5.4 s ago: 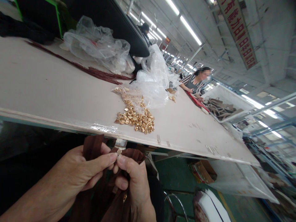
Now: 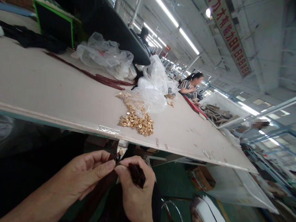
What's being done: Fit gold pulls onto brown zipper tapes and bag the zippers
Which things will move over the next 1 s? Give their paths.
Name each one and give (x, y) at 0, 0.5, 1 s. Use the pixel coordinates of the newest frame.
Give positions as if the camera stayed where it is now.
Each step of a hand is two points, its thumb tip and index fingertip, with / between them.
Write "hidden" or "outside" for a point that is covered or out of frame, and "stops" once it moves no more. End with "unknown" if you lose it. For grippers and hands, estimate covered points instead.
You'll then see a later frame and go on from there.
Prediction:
right hand: (116, 169)/(117, 171) (127, 157)/(122, 168) (123, 157)/(120, 170)

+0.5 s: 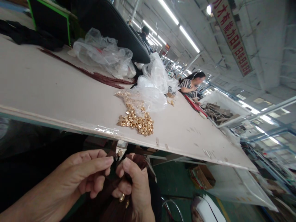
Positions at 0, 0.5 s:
left hand: (112, 160)/(107, 163) (119, 157)/(111, 170)

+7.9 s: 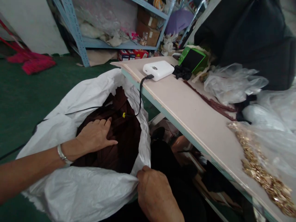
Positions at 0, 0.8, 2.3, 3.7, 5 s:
bunch of brown zipper tapes: (113, 136) (113, 130) (118, 133) stops
large white woven sack: (90, 154) (98, 148) (97, 150) (100, 149) (98, 152)
left hand: (117, 139)/(111, 120) (126, 171)/(134, 163) (118, 142)/(109, 128) (109, 128)/(107, 122) (119, 138)/(121, 132)
right hand: (145, 182)/(138, 184) (160, 192)/(154, 195) (157, 189)/(151, 190) (154, 185)/(150, 186) (155, 187)/(148, 186)

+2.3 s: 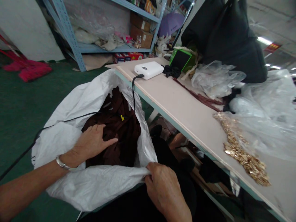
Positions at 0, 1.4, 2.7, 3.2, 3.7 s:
left hand: (116, 139)/(107, 126) (107, 127)/(106, 122) (117, 136)/(119, 131) (133, 124)/(134, 120) (140, 125)/(141, 123)
right hand: (153, 176)/(147, 178) (150, 173)/(147, 174) (151, 174)/(144, 174) (151, 168)/(144, 164) (151, 167)/(145, 164)

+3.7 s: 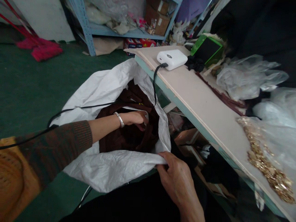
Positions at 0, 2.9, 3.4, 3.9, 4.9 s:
bunch of brown zipper tapes: (129, 126) hidden (131, 130) (126, 136) (113, 119)
large white woven sack: (116, 133) (116, 135) (112, 137) (107, 147) (105, 115)
right hand: (162, 163)/(155, 159) (169, 158)/(165, 158) (166, 161)/(162, 160) (165, 167)/(160, 165) unknown

